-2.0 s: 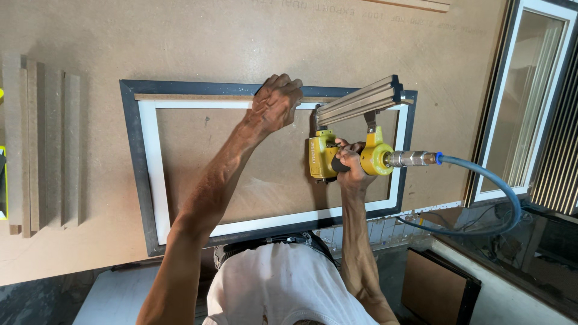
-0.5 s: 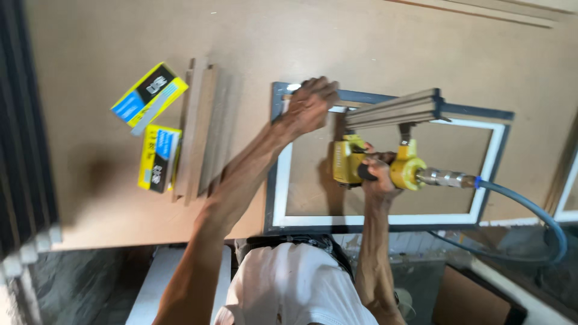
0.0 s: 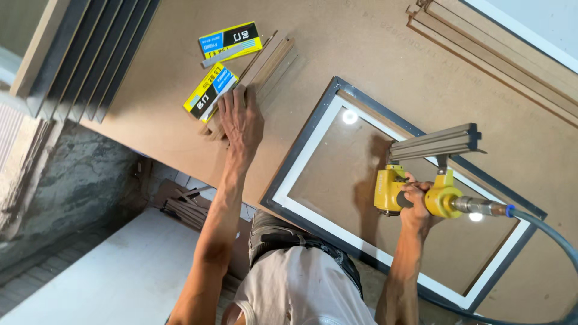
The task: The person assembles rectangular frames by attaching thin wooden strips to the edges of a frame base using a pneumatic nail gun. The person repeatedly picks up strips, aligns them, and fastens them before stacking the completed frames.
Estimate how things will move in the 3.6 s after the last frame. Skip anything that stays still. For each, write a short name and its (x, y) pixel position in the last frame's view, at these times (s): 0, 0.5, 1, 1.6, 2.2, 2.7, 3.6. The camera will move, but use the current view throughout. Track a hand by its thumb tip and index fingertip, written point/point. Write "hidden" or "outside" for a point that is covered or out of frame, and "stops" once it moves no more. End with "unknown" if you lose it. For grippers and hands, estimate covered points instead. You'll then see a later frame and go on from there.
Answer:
yellow pneumatic nail gun: (417, 181) (404, 160) (405, 163) (408, 164) (384, 116) (381, 116) (348, 166)
short wooden strip: hidden (250, 85) (276, 142) (301, 133) (309, 135) (312, 140) (308, 141)
left hand: (252, 101)/(250, 87) (251, 88)/(242, 71) (282, 127)/(282, 119) (301, 133)/(304, 122) (311, 133)/(309, 124) (314, 135)/(312, 125) (294, 168)/(291, 161)
right hand: (413, 188)/(425, 184) (398, 167)/(407, 161) (397, 169)/(403, 169) (405, 176)/(411, 174) (387, 131)/(394, 133) (387, 132)/(396, 131) (357, 180)/(362, 183)

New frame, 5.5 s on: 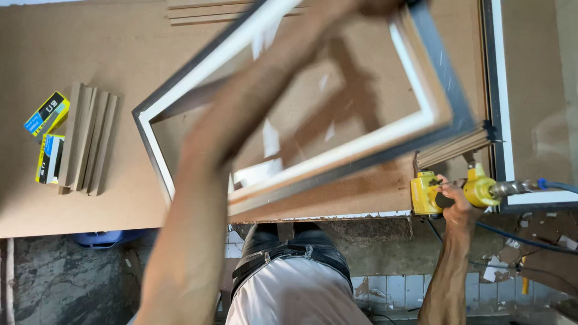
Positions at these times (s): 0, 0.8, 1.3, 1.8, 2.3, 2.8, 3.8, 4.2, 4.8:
yellow pneumatic nail gun: (447, 181) (464, 190) (462, 197) (460, 194) (461, 195) (460, 191) (388, 132) (375, 136) (333, 134)
black and white glazed frame: (303, 108) (260, 153) stops
short wooden strip: (426, 72) (386, 142) stops
long wooden strip: hidden (286, 18) (289, 41) (274, 70) (262, 105) (261, 105) (254, 113) (254, 113) (253, 109)
left hand: (400, 57)/(395, 61) (272, 27)/(283, 5) (283, 45)/(283, 37) (294, 70)/(295, 63) (283, 108)/(289, 99) (290, 103)/(293, 98) (314, 106)/(318, 101) (314, 105)/(318, 101) (279, 106)/(283, 106)
right hand: (450, 184)/(454, 182) (474, 194)/(475, 194) (463, 205)/(472, 204) (462, 196)/(469, 198) (462, 198)/(470, 199) (462, 197)/(470, 197) (387, 141)/(393, 138) (372, 148)/(378, 146) (331, 145)/(337, 136)

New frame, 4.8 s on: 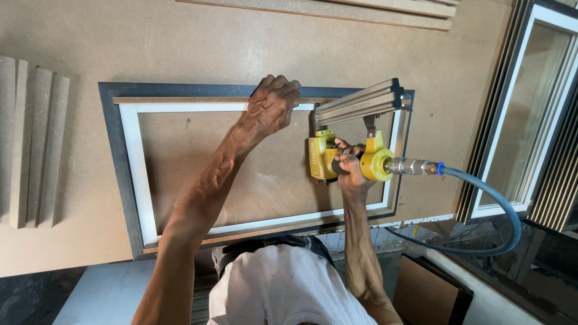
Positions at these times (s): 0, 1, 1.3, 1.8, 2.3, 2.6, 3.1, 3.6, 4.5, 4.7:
yellow pneumatic nail gun: (350, 146) (253, 148) (262, 153) (305, 136) (274, 133) (265, 142) (223, 108) (195, 94) (189, 168) (193, 166)
long wooden strip: (262, 100) (269, 98) (276, 99) (278, 84) stops
short wooden strip: hidden hidden hidden (60, 129) (112, 160) (134, 136) (145, 146) (154, 141) (147, 147) (150, 146)
left hand: (291, 100)/(295, 100) (203, 101)/(213, 94) (207, 98)/(216, 93) (80, 114)/(69, 101) (116, 149)/(104, 139) (142, 143)/(133, 134) (147, 146)/(133, 139) (158, 145)/(147, 139) (159, 183)/(147, 177) (159, 180)/(149, 175)
right hand: (347, 157)/(355, 150) (260, 158)/(269, 150) (269, 165)/(279, 156) (310, 142)/(319, 134) (279, 125)/(284, 121) (269, 128)/(274, 128) (247, 111)/(245, 101) (220, 104)/(223, 100) (221, 170)/(224, 171) (223, 168)/(226, 167)

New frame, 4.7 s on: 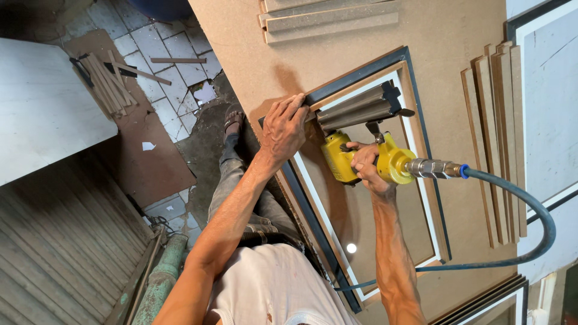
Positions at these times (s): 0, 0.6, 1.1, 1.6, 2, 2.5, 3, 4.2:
yellow pneumatic nail gun: (361, 144) (409, 301) outside (393, 307) stops
black and white glazed frame: (359, 179) (370, 196) (335, 167) (386, 127) outside outside outside hidden
black and white glazed frame: (551, 108) (551, 108) (551, 108) (551, 108) (551, 108) (551, 108) (551, 108) (553, 142)
short wooden strip: hidden hidden (427, 314) (410, 218) outside hidden hidden hidden
long wooden strip: (424, 161) (424, 161) (432, 155) (463, 67) outside outside hidden hidden
short wooden strip: (334, 98) (324, 85) (286, 3) outside outside outside hidden hidden
left hand: (301, 114)/(304, 105) (299, 97)/(305, 73) (271, 14)/(250, 21) (303, 13)/outside outside outside outside (561, 24)/(557, 29)
right hand: (362, 166)/(368, 168) (378, 286)/(391, 292) outside (342, 246)/(338, 224) outside outside (439, 112)/(436, 115) (547, 217)/(541, 223)

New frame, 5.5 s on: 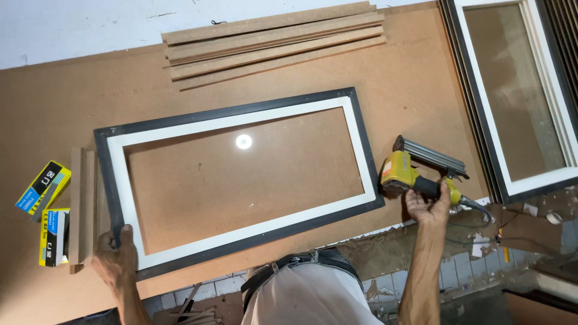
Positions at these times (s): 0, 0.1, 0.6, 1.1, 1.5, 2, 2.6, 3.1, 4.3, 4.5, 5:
yellow pneumatic nail gun: (421, 173) (426, 172) (439, 174) (438, 180) (440, 180) (440, 181) (416, 151) (379, 137) (319, 148) (319, 148) (261, 160)
black and white glazed frame: (244, 179) (253, 178) (269, 179) stops
long wooden strip: (282, 65) (282, 65) (282, 65) (274, 92) (257, 119) (255, 129) (255, 133) (250, 146) (253, 139) (252, 139) (256, 131)
left hand: (126, 230)/(123, 236) (141, 230)/(137, 237) (247, 102)/(246, 94) (280, 89)/(280, 84) (258, 119)/(260, 112) (280, 121)/(280, 116) (309, 115)/(310, 110) (311, 123)/(314, 120) (269, 132)/(271, 130) (266, 132)/(270, 131) (208, 144)/(211, 138)
right hand: (441, 178)/(431, 181) (445, 178)/(442, 178) (440, 182)/(450, 179) (439, 188)/(448, 188) (440, 184)/(448, 186) (438, 190)/(445, 187) (418, 166)/(424, 161) (382, 146)/(387, 143) (324, 159)/(328, 150) (324, 160)/(327, 151) (268, 171)/(274, 161)

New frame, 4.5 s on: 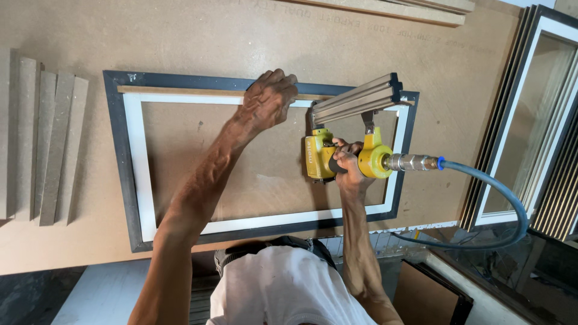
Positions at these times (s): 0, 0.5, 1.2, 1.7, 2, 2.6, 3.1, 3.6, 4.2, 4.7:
yellow pneumatic nail gun: (347, 143) (288, 142) (266, 147) (305, 141) (288, 128) (278, 130) (245, 97) (211, 89) (214, 116) (203, 162)
long wooden strip: (264, 95) (278, 96) (280, 96) (293, 91) stops
short wooden strip: hidden hidden hidden (88, 138) (65, 128) (144, 134) (154, 138) (161, 140) (156, 141) (152, 155)
left hand: (285, 94)/(290, 95) (213, 90)/(219, 83) (212, 100)/(221, 95) (128, 125)/(108, 115) (89, 123)/(72, 114) (157, 127)/(140, 113) (161, 122)/(149, 116) (165, 125)/(159, 117) (161, 144)/(150, 133) (163, 181)/(154, 178)
right hand: (344, 155)/(352, 147) (284, 152)/(295, 144) (267, 162)/(275, 154) (308, 153)/(316, 146) (289, 136)/(293, 134) (277, 138)/(283, 137) (259, 111)/(262, 105) (229, 102)/(234, 100) (233, 131)/(237, 128) (223, 171)/(227, 172)

